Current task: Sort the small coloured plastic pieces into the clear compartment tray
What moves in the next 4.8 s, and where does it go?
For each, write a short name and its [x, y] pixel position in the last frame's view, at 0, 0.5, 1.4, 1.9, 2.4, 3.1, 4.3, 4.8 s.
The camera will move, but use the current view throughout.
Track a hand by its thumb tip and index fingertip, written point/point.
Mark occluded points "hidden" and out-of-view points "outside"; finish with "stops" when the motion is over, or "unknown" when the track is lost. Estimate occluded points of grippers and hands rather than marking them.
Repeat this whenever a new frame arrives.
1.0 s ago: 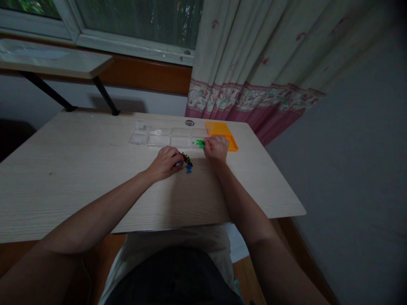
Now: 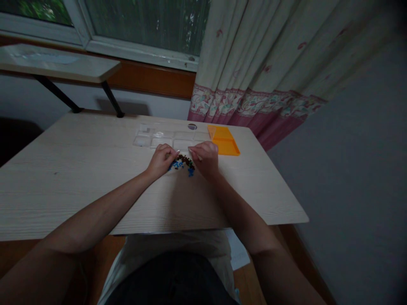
orange tweezers: [195, 155] [183, 161] [185, 163] [207, 148] [217, 145] [217, 149] stops
left hand: [179, 152]/[175, 157] [177, 149]/[175, 160] [176, 149]/[172, 161] [176, 149]/[174, 160] [177, 151]/[177, 158] [179, 154]/[179, 161] [181, 158]/[180, 160] [185, 170]/[190, 165]
right hand: [191, 151]/[189, 149] [177, 159]/[175, 155] [181, 159]/[179, 158] [203, 145]/[201, 143] [216, 141]/[214, 140] [214, 144]/[213, 144] stops

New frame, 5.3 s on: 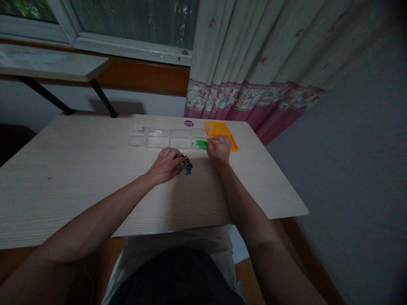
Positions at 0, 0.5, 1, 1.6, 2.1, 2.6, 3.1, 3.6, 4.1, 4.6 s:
orange tweezers: [212, 145] [211, 145] [210, 146] [186, 158] [184, 161] [189, 158] [209, 147] [217, 142] [214, 145] [214, 145]
left hand: [182, 168]/[186, 163] [183, 168]/[184, 165] [181, 159]/[180, 160] [176, 152]/[175, 157] [176, 152]/[175, 157] [175, 151]/[174, 157] [175, 152]/[174, 157] [177, 154]/[176, 158] stops
right hand: [209, 141]/[207, 141] [209, 141]/[207, 140] [206, 141]/[205, 141] [179, 158]/[178, 154] [178, 158]/[177, 156] [183, 154]/[181, 154] [204, 141]/[202, 141] [215, 138]/[212, 138] [211, 141]/[209, 142] [211, 141]/[210, 141]

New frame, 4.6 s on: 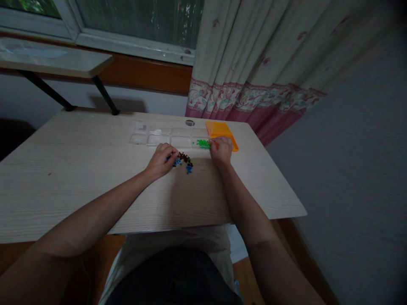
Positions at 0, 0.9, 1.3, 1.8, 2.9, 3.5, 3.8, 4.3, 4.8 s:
orange tweezers: [214, 145] [213, 145] [213, 145] [211, 145] [186, 159] [185, 160] [185, 160] [207, 145] [217, 143]
left hand: [178, 154]/[179, 156] [181, 166]/[187, 161] [182, 167]/[184, 164] [182, 162]/[179, 162] [176, 152]/[176, 155] stops
right hand: [212, 141]/[211, 141] [209, 141]/[208, 141] [209, 141]/[208, 141] [207, 142]/[206, 142] [178, 157]/[177, 154] [178, 157]/[177, 156] [178, 157]/[178, 156] [203, 140]/[203, 141] [214, 140]/[212, 141]

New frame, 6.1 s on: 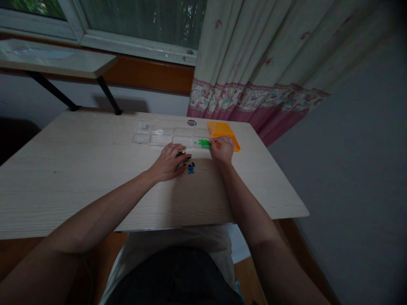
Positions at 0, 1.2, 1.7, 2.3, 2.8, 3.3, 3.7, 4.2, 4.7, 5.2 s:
orange tweezers: [216, 144] [191, 157] [191, 157] [219, 142] [219, 143] [219, 143] [219, 143] [219, 142] [219, 142] [214, 144]
left hand: [183, 167]/[191, 156] [181, 165]/[185, 156] [178, 162]/[183, 154] [176, 159]/[182, 153] [177, 159]/[181, 153] [177, 158]/[181, 152] [175, 158]/[181, 152] [166, 150]/[171, 145] [167, 152]/[172, 151] [161, 159]/[164, 158]
right hand: [212, 140]/[211, 141] [190, 157]/[188, 157] [189, 155]/[189, 156] [216, 139]/[215, 140] [216, 140]/[214, 141] [216, 140]/[214, 141] [216, 140]/[214, 140] [216, 139]/[214, 140] [216, 139]/[214, 139] [210, 140]/[208, 140]

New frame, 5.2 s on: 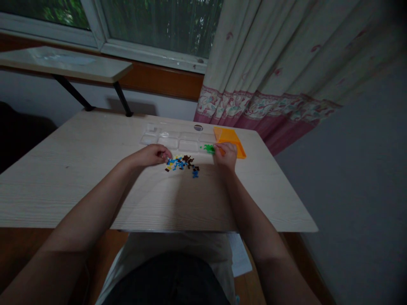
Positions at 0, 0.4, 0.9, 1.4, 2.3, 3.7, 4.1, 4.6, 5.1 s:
orange tweezers: [220, 150] [214, 151] [211, 152] [210, 152] [209, 152] [197, 163] stops
left hand: [167, 161]/[170, 160] [168, 163]/[170, 162] [172, 162]/[172, 162] [176, 162]/[174, 161] [178, 165]/[178, 164] [186, 158]/[184, 162] [185, 158]/[184, 162] [185, 158]/[182, 162] [166, 142]/[162, 145]
right hand: [216, 146]/[214, 146] [209, 148]/[207, 149] [207, 149]/[205, 150] [206, 150]/[204, 151] [205, 150]/[203, 152] [190, 162]/[185, 158] stops

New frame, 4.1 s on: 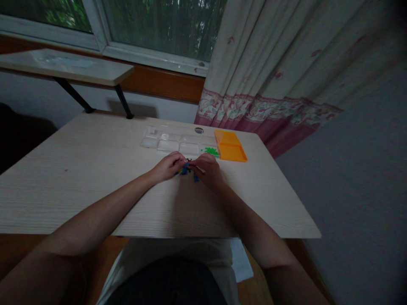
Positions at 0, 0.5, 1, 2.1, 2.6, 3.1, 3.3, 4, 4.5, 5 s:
orange tweezers: [198, 168] [198, 167] [198, 166] [194, 171] [189, 174] [189, 175] [189, 175] [189, 174] [191, 170] [197, 165]
left hand: [186, 161]/[185, 165] [186, 162]/[183, 166] [167, 145]/[163, 148] [168, 152]/[166, 149] [167, 152]/[167, 149] [166, 152]/[167, 149] [167, 152]/[167, 149] [168, 149]/[168, 145] [173, 151]/[174, 148] [184, 164]/[187, 162]
right hand: [190, 167]/[187, 165] [190, 166]/[187, 163] [191, 164]/[188, 163] [189, 174]/[186, 172] [184, 176]/[182, 173] [186, 175]/[182, 174] [185, 176]/[182, 174] [184, 176]/[182, 173] [185, 170]/[183, 170] [188, 164]/[187, 165]

